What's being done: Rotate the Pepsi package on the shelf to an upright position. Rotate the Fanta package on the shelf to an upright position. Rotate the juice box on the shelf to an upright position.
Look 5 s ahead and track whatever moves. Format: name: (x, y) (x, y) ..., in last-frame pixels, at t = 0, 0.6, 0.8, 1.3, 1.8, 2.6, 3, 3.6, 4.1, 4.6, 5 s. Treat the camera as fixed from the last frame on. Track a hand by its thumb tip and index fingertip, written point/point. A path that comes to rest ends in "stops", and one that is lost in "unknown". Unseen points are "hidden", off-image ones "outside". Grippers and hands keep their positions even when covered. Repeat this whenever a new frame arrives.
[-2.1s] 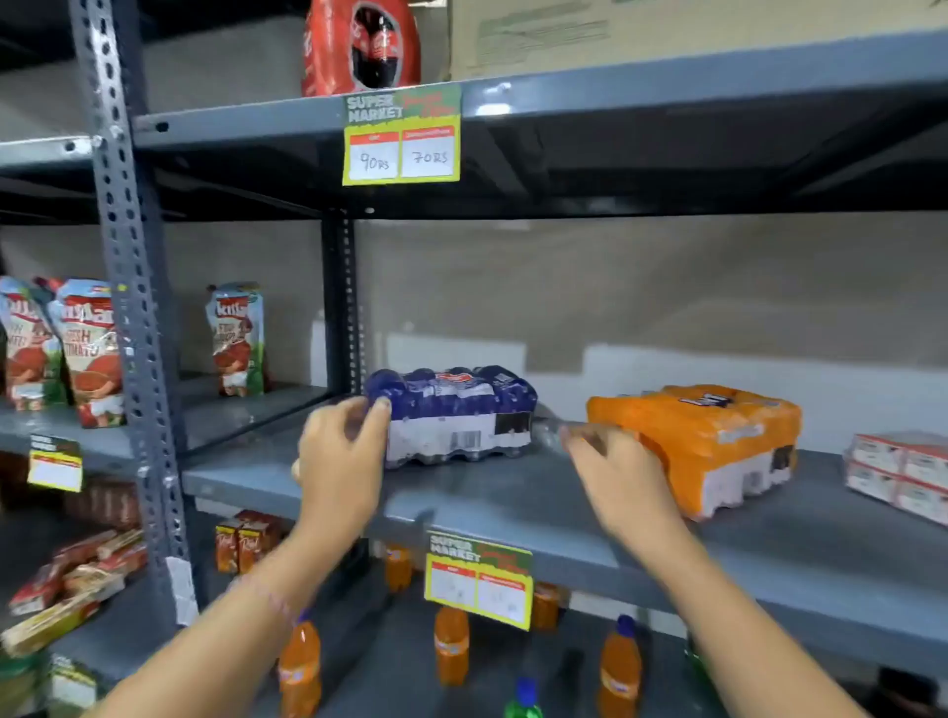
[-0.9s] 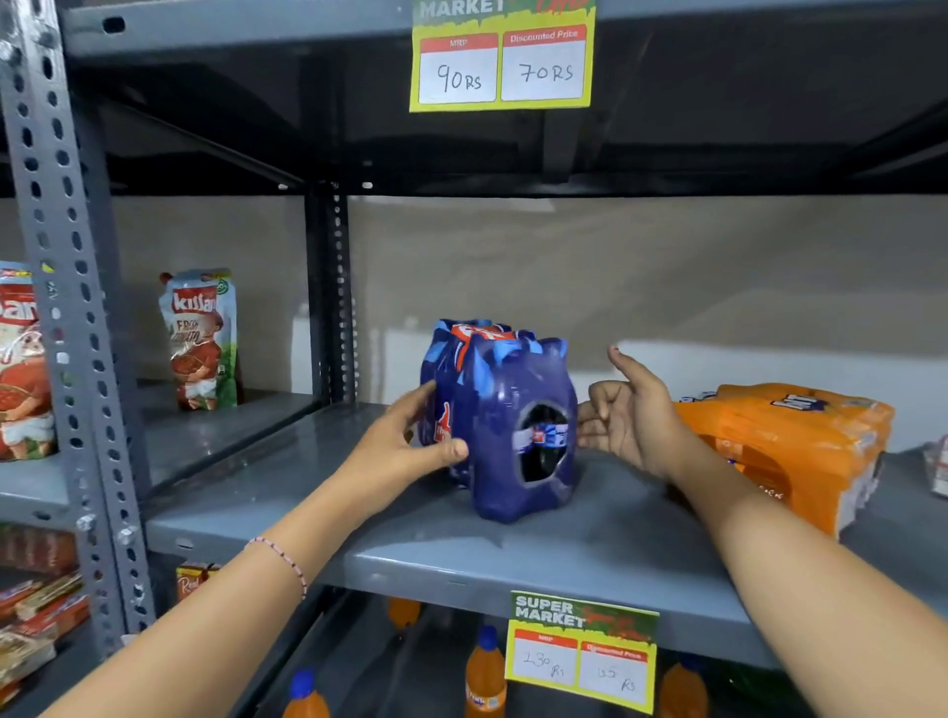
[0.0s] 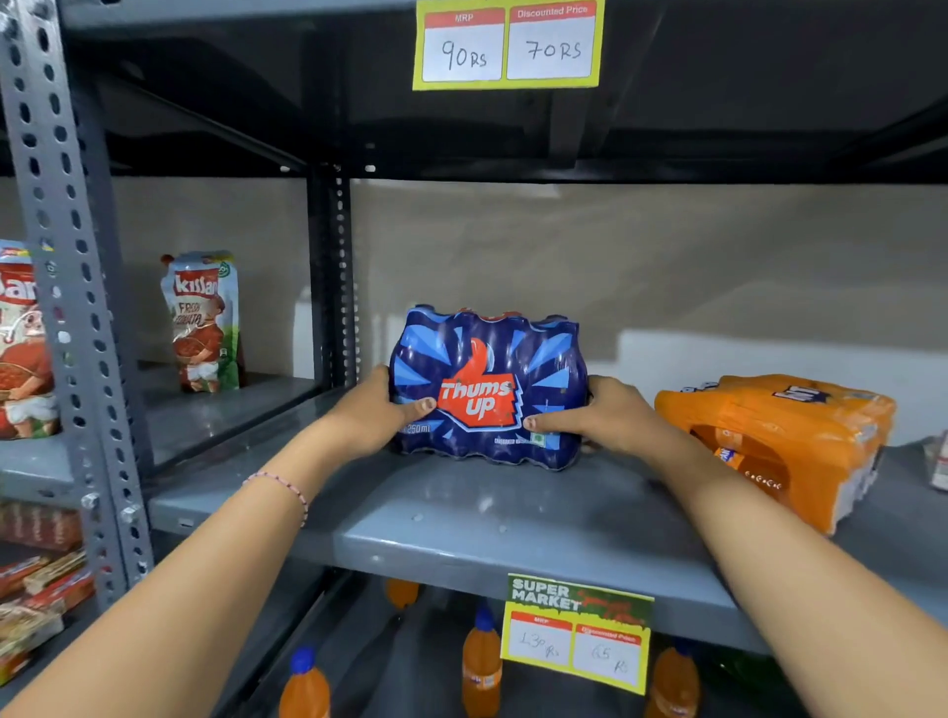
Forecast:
blue Thums Up bottle pack: (486, 388) (479, 427) (467, 430) (493, 426) stops
orange Fanta bottle pack: (782, 444) (782, 444) (782, 444) (777, 458) (777, 416) (807, 446) (757, 422) (782, 434) (845, 480) (873, 481) (884, 484)
red Maaza juice box pack: (938, 460) (938, 460) (938, 460) (938, 460) (938, 460) (938, 460) (938, 460) (938, 460) (938, 460) (938, 460) outside
left hand: (438, 399)/(413, 375) (408, 444)/(389, 404) (412, 449)/(367, 399) (815, 407)/(773, 465) (817, 446)/(748, 394) (840, 472)/(802, 404) (702, 360)/(707, 403) (738, 457)/(685, 426) (784, 512)/(738, 475) (880, 501)/(785, 477) unknown
right hand: (527, 428)/(547, 397) (529, 487)/(566, 437) (601, 421)/(611, 441) (786, 377)/(819, 412) (863, 399)/(836, 417) outside/(879, 445) (843, 449)/(846, 407) (894, 477)/(873, 442) outside outside outside

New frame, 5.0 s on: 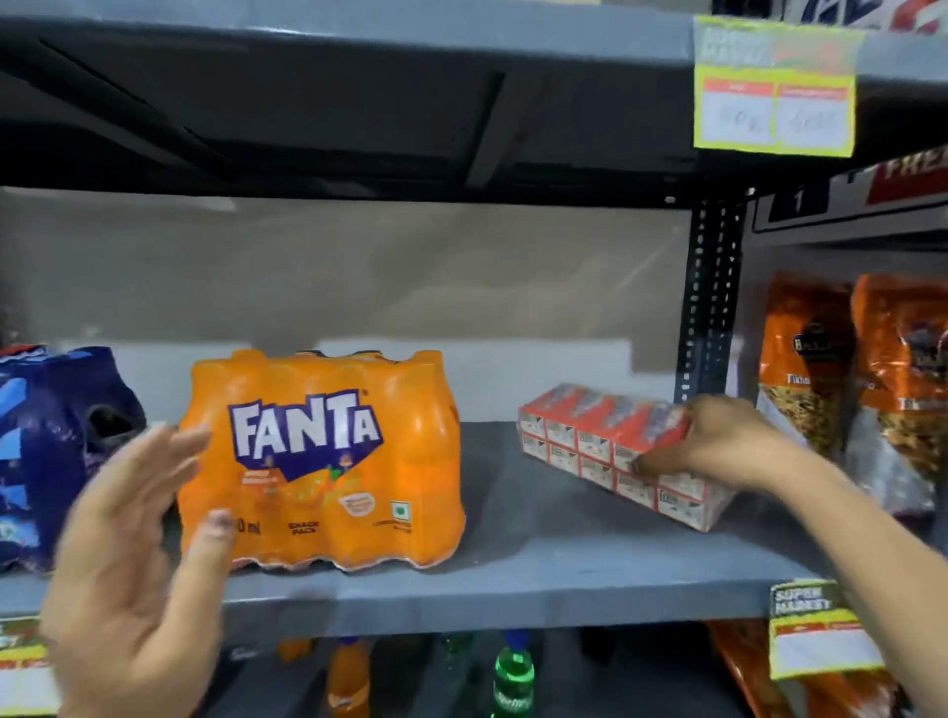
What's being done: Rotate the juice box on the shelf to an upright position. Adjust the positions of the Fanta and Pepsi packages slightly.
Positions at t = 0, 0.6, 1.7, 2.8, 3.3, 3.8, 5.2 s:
orange Fanta bottle pack: (321, 460) (321, 460) (321, 460) (321, 460) (321, 460) (321, 460) (366, 463)
red Maaza juice box pack: (622, 453) (636, 460) (622, 482) (664, 487) (726, 494) (728, 491) (697, 488)
right hand: (626, 475)/(668, 447) (655, 468)/(697, 374) (600, 385)/(589, 388) (760, 419)/(716, 448) (835, 416)/(806, 459) (849, 416)/(816, 455) (432, 527)/(487, 465)

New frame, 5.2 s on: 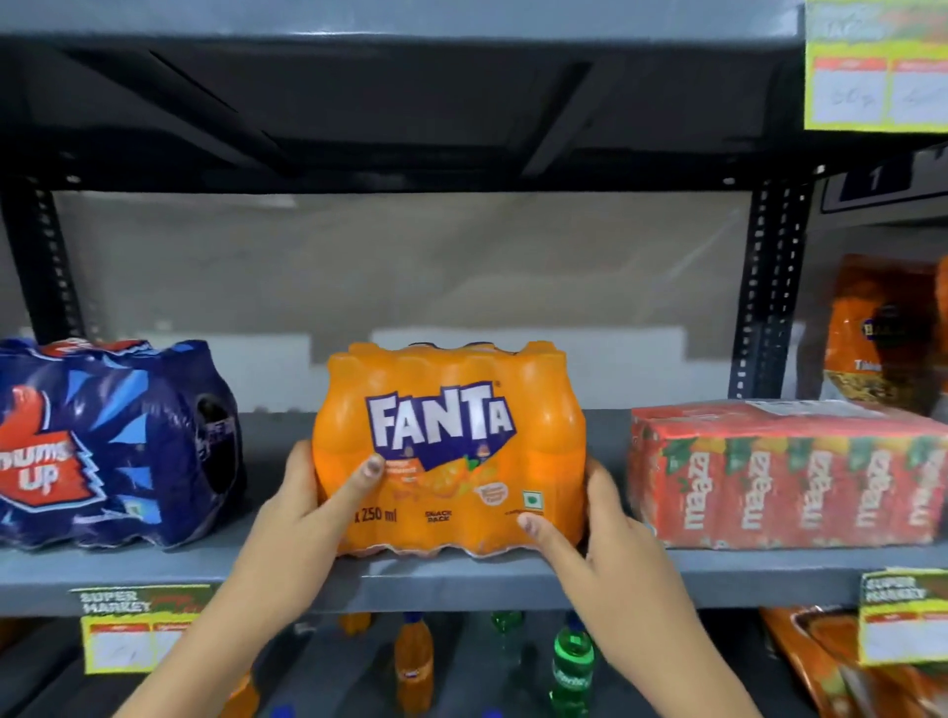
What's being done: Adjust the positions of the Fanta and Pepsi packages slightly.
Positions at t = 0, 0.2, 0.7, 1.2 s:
orange Fanta bottle pack: (450, 449) (484, 450) (501, 453) (501, 453)
left hand: (374, 461)/(360, 449) (410, 457)/(392, 451) (103, 435)/(6, 385) outside/(12, 431)
right hand: (521, 509)/(563, 451) (557, 512)/(591, 458) (478, 518)/(526, 436) (141, 518)/(217, 433)

